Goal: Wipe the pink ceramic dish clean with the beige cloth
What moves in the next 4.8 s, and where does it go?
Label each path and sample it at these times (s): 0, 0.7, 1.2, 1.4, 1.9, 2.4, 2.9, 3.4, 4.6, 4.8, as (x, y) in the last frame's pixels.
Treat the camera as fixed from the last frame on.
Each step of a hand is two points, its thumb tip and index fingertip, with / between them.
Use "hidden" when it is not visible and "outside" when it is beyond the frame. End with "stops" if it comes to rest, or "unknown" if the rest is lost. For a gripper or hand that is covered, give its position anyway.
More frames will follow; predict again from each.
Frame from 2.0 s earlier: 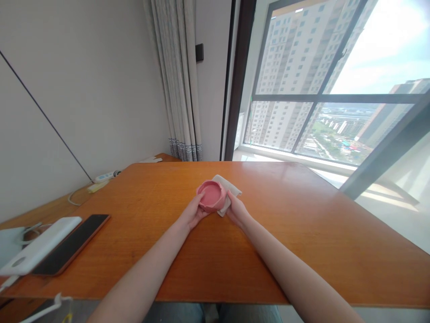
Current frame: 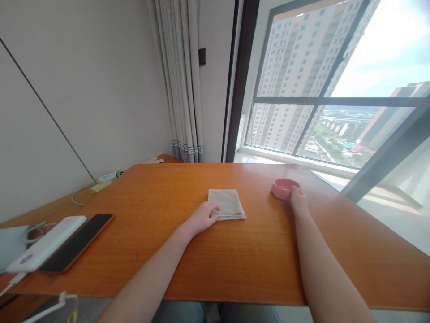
beige cloth: (226, 204) (224, 204) (222, 209) (218, 205) (204, 204) (214, 197) (215, 195) (215, 196) (216, 204) (215, 204)
left hand: (219, 217)/(222, 213) (216, 218)/(218, 214) (213, 204)/(210, 207) (201, 192)/(199, 197) (181, 192)/(179, 190) (190, 197)/(193, 195) (192, 201)/(196, 198) (190, 204)/(195, 203) (205, 202)/(205, 197) (205, 202)/(202, 194)

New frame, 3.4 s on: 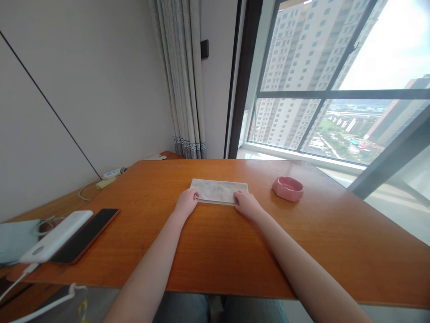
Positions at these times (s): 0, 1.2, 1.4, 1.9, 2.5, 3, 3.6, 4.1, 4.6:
beige cloth: (218, 192) (220, 200) (219, 199) (219, 199) (216, 199) (215, 194) (219, 202) (222, 205) (218, 207)
left hand: (193, 200)/(199, 198) (209, 197)/(208, 193) (209, 198)/(205, 190) (197, 197)/(189, 198) (192, 196)/(187, 183) (219, 197)/(219, 184) (227, 214)/(234, 212) (215, 195)/(220, 189) (217, 202)/(216, 193)
right hand: (240, 204)/(236, 203) (228, 197)/(231, 194) (227, 200)/(230, 191) (226, 200)/(230, 191) (232, 198)/(242, 190) (222, 203)/(222, 195) (237, 196)/(232, 196) (231, 192)/(231, 186) (222, 205)/(220, 192)

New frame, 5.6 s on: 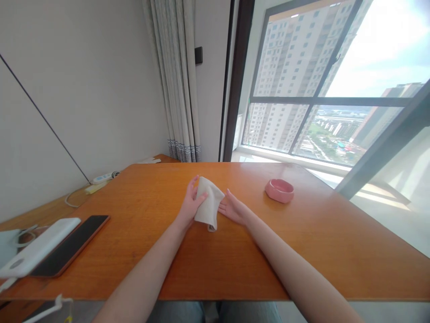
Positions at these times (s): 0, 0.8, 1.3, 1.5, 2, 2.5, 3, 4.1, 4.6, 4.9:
pink ceramic dish: (279, 190) (279, 190) (279, 190) (279, 190) (279, 190) (279, 190) (279, 190) (276, 187) (223, 193) (218, 195)
beige cloth: (209, 202) (286, 216) (305, 220) stops
left hand: (208, 193)/(198, 178) (212, 202)/(209, 191) (212, 200)/(215, 203) (213, 206)/(218, 204) (210, 208)/(217, 205) (209, 206)/(215, 205) (210, 207)/(216, 206) (211, 203)/(213, 202) (216, 210)/(218, 187) (219, 210)/(217, 208)

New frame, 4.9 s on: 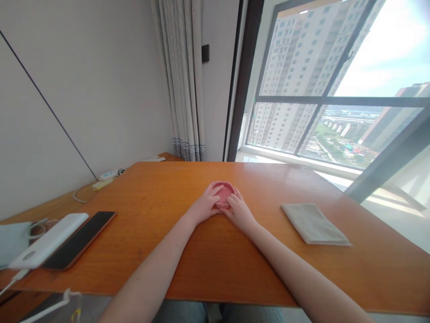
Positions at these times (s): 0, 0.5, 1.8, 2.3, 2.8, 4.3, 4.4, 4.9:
pink ceramic dish: (224, 195) (148, 181) (142, 192) stops
beige cloth: (314, 224) (314, 224) hidden (242, 216) (189, 212) (129, 227) stops
left hand: (224, 210)/(222, 208) (162, 184)/(157, 182) (196, 192)/(195, 180) (215, 204)/(216, 196) (180, 199)/(183, 187) (223, 207)/(230, 204) (223, 207)/(230, 204) (161, 176)/(154, 167)
right hand: (221, 207)/(224, 207) (235, 200)/(234, 188) unknown

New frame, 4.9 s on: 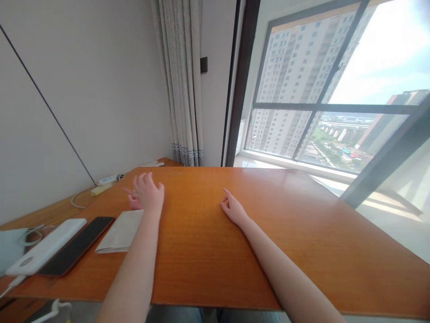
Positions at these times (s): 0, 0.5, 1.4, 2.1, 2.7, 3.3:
pink ceramic dish: (138, 199) (143, 195) (216, 199) (216, 204) stops
beige cloth: (124, 231) (124, 231) (124, 231) (124, 231) (177, 211) (225, 191)
left hand: (160, 182)/(153, 173) (156, 194)/(155, 196) (219, 211)/(216, 210) (146, 196)/(145, 191) unknown
right hand: (223, 204)/(223, 189) (223, 205)/(221, 193) (229, 193)/(222, 195) (224, 196)/(222, 201) (227, 194)/(221, 198) (243, 182)/(219, 183)

